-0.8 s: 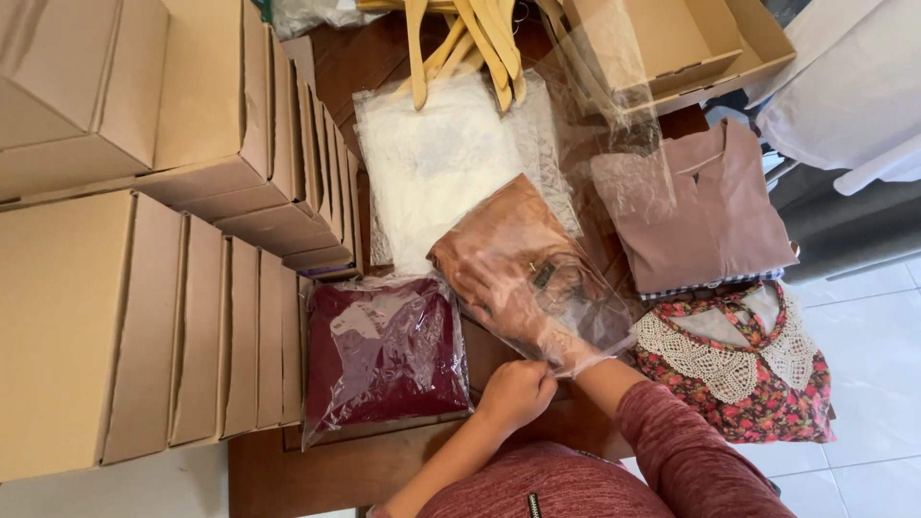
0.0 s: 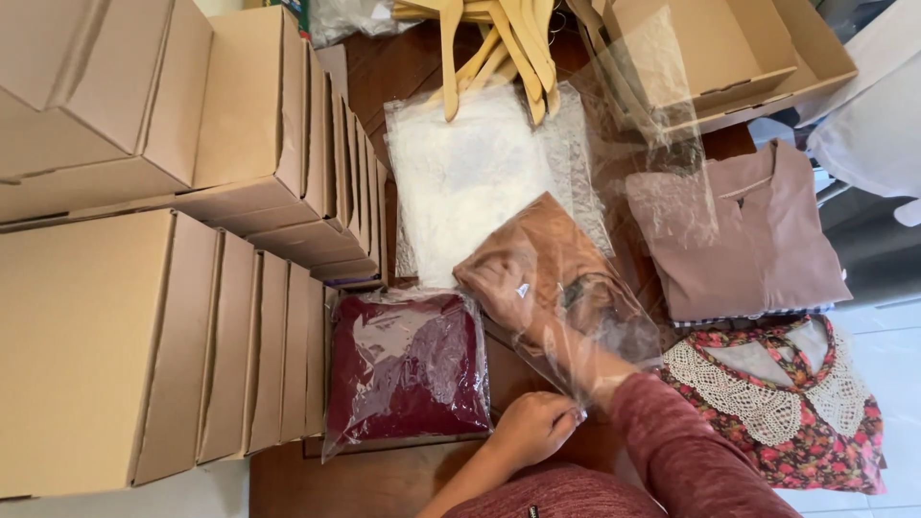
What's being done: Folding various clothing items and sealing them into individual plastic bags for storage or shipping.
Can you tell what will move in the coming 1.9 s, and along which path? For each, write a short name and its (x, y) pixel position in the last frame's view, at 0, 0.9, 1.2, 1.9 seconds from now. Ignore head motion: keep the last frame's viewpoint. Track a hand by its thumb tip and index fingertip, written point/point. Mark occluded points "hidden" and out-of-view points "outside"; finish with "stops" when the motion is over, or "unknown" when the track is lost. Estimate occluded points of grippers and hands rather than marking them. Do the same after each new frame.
folded tan garment: (544, 281) (542, 283) (553, 291) (564, 289)
clear plastic bag: (561, 302) (560, 302) (570, 312) (583, 318)
left hand: (574, 417)/(570, 417) (569, 418)/(571, 419) (620, 446)/(650, 436) (531, 275)/(521, 237)
right hand: (482, 271)/(472, 267) (536, 365)/(519, 346) (624, 433)/(605, 397) (625, 414)/(627, 409)

